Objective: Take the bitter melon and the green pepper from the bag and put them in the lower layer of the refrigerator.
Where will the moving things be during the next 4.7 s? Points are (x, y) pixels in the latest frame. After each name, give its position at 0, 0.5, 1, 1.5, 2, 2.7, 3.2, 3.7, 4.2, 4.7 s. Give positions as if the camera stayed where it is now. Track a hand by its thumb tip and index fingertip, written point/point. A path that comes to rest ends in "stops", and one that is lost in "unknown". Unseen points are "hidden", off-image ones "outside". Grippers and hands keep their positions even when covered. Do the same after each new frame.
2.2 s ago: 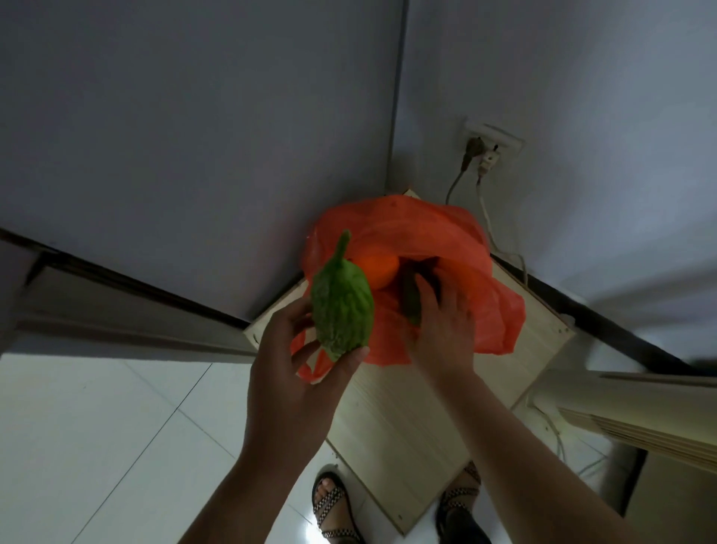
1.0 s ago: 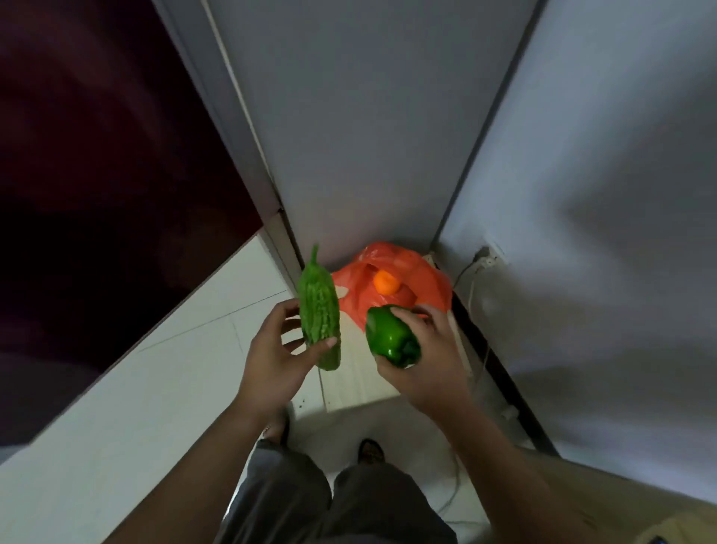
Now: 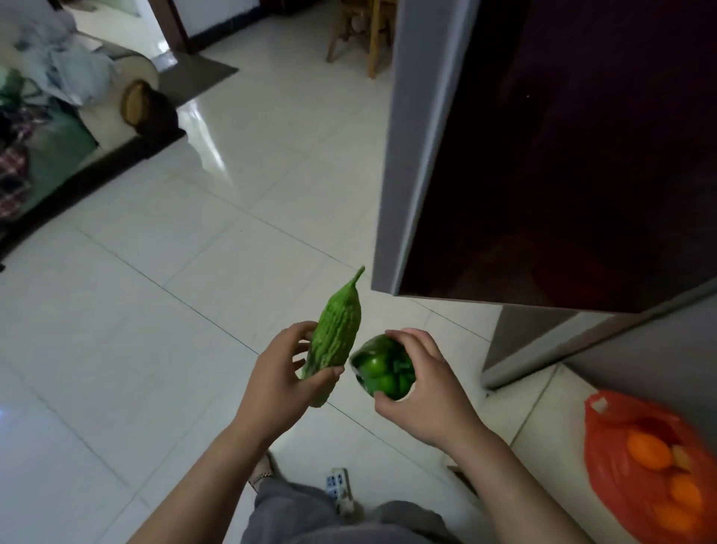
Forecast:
green bitter melon: (334, 338) (117, 234) (221, 107) (331, 39) (470, 45) (680, 60) outside outside outside outside
green bell pepper: (383, 367) (179, 254) (259, 131) (345, 67) (466, 63) (664, 85) outside outside outside outside
left hand: (342, 372)/(327, 329) (123, 267)/(101, 227) (227, 127)/(219, 100) (329, 53)/(331, 36) (463, 48)/(480, 40) (671, 64)/(697, 54) outside outside outside outside
right hand: (372, 394)/(382, 332) (168, 276)/(185, 227) (248, 143)/(263, 115) (333, 74)/(357, 53) (450, 65)/(485, 53) (645, 84)/(701, 78) outside outside outside (716, 150)/outside

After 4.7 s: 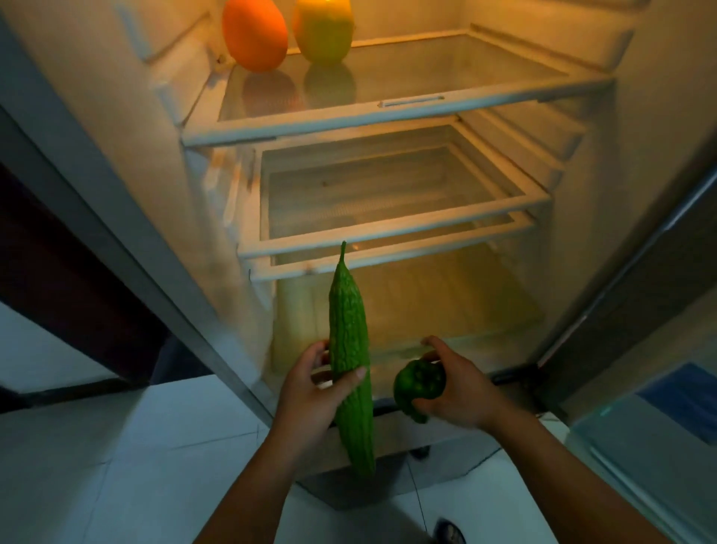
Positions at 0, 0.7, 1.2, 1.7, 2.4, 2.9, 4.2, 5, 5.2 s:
green bitter melon: (351, 361) (347, 425) (361, 352) (409, 302) (397, 332) (387, 360) (383, 326) stops
green bell pepper: (419, 387) (444, 457) (465, 369) (507, 331) (494, 341) (452, 336) (436, 339) (376, 361) (369, 359)
translucent crisper drawer: (403, 308) (426, 354) (416, 353) stops
left hand: (363, 367)/(346, 339) (371, 432)/(339, 396) (393, 357)/(368, 315) (448, 289)/(439, 256) (409, 347)/(400, 316) (366, 383)/(364, 353) (371, 357)/(363, 337) (343, 374)/(331, 353) (342, 373)/(331, 353)
right hand: (409, 404)/(419, 335) (452, 504)/(452, 394) (486, 410)/(493, 314) (505, 349)/(532, 280) (491, 358)/(502, 305) (445, 345)/(454, 297) (436, 350)/(432, 309) (377, 373)/(364, 335) (371, 373)/(359, 326)

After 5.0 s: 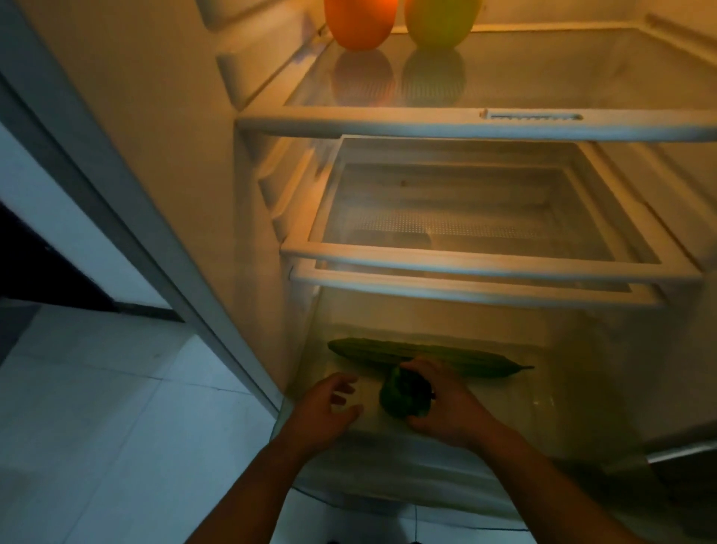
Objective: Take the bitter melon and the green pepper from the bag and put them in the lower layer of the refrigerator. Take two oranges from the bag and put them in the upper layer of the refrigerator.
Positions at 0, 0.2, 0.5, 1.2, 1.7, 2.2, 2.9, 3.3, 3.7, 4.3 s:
green bell pepper: (406, 393) (399, 387) (380, 381) (379, 383) (382, 374) (382, 374) hidden hidden hidden hidden
left hand: (362, 402)/(357, 374) (362, 401)/(357, 374) (359, 398)/(357, 368) (379, 396)/(374, 365) (449, 464)/(454, 429) outside unknown
right hand: (399, 417)/(398, 365) (393, 412)/(396, 354) (377, 405)/(380, 351) (430, 414)/(433, 378) (506, 487)/(510, 440) outside unknown

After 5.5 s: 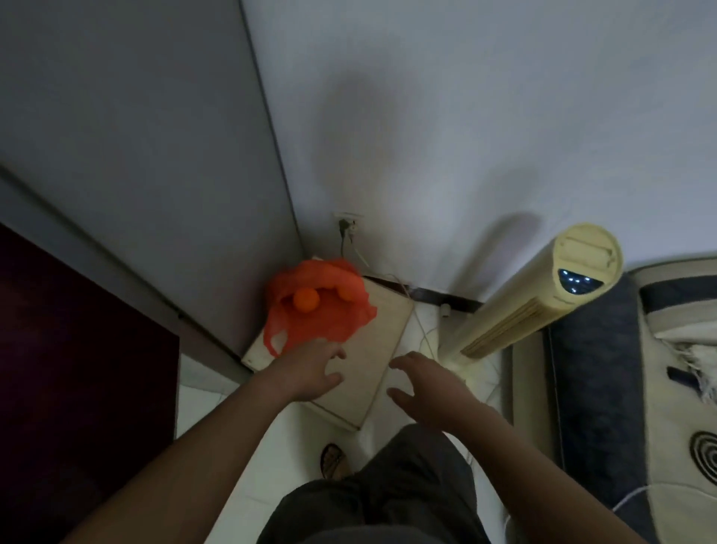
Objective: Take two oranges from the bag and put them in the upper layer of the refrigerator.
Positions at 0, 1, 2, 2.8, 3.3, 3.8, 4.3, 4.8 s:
smaller orange: (306, 299) (306, 299) (314, 303) (319, 322) (316, 324) (302, 307) (306, 289) (309, 299)
left hand: (345, 373)/(347, 352) (318, 335)/(314, 321) (320, 319)/(319, 300) (324, 334)/(319, 308) (325, 338)/(316, 312) (310, 324)/(300, 297) (313, 305)/(309, 278) (318, 315)/(311, 288)
right hand: (385, 387)/(385, 356) (335, 337)/(332, 320) (330, 335)/(327, 315) (333, 334)/(332, 317) (339, 337)/(337, 316) (336, 325)/(328, 307) (346, 293)/(342, 273) (357, 311)/(350, 275)

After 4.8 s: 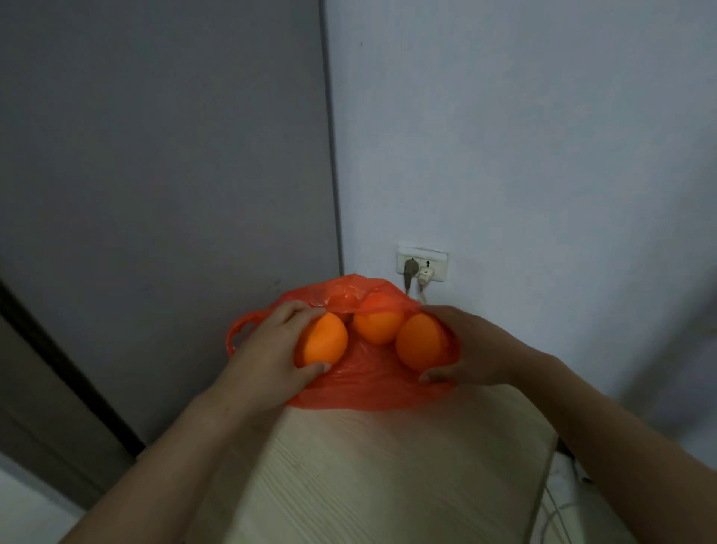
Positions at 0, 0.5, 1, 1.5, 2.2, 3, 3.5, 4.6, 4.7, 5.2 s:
smaller orange: (322, 340) (347, 354) (349, 370) (354, 390) (382, 6) hidden hidden hidden hidden hidden
larger orange: (423, 342) (423, 342) (423, 342) (420, 354) outside hidden hidden hidden hidden hidden
left hand: (330, 370)/(327, 307) (356, 386)/(357, 318) (361, 407)/(363, 332) (366, 420)/(368, 346) unknown
right hand: (420, 381)/(412, 300) (447, 372)/(439, 314) (426, 388)/(418, 309) (417, 382)/(412, 319) unknown

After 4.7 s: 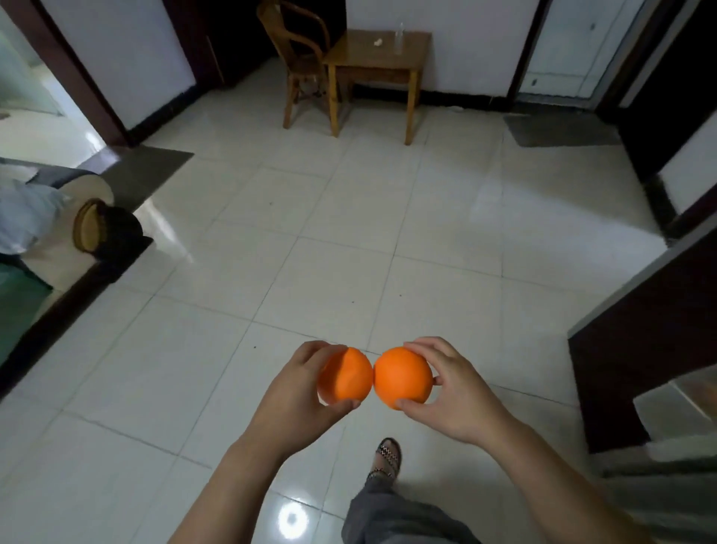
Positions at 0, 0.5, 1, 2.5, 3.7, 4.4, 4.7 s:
smaller orange: (345, 377) (420, 214) (572, 116) outside outside outside outside
larger orange: (403, 378) (468, 230) (611, 147) outside outside outside outside
left hand: (362, 405)/(350, 344) (424, 233)/(431, 199) (564, 127)/(591, 109) outside outside outside outside
right hand: (396, 402)/(400, 340) (457, 238)/(474, 210) (594, 153)/(645, 129) outside outside outside outside

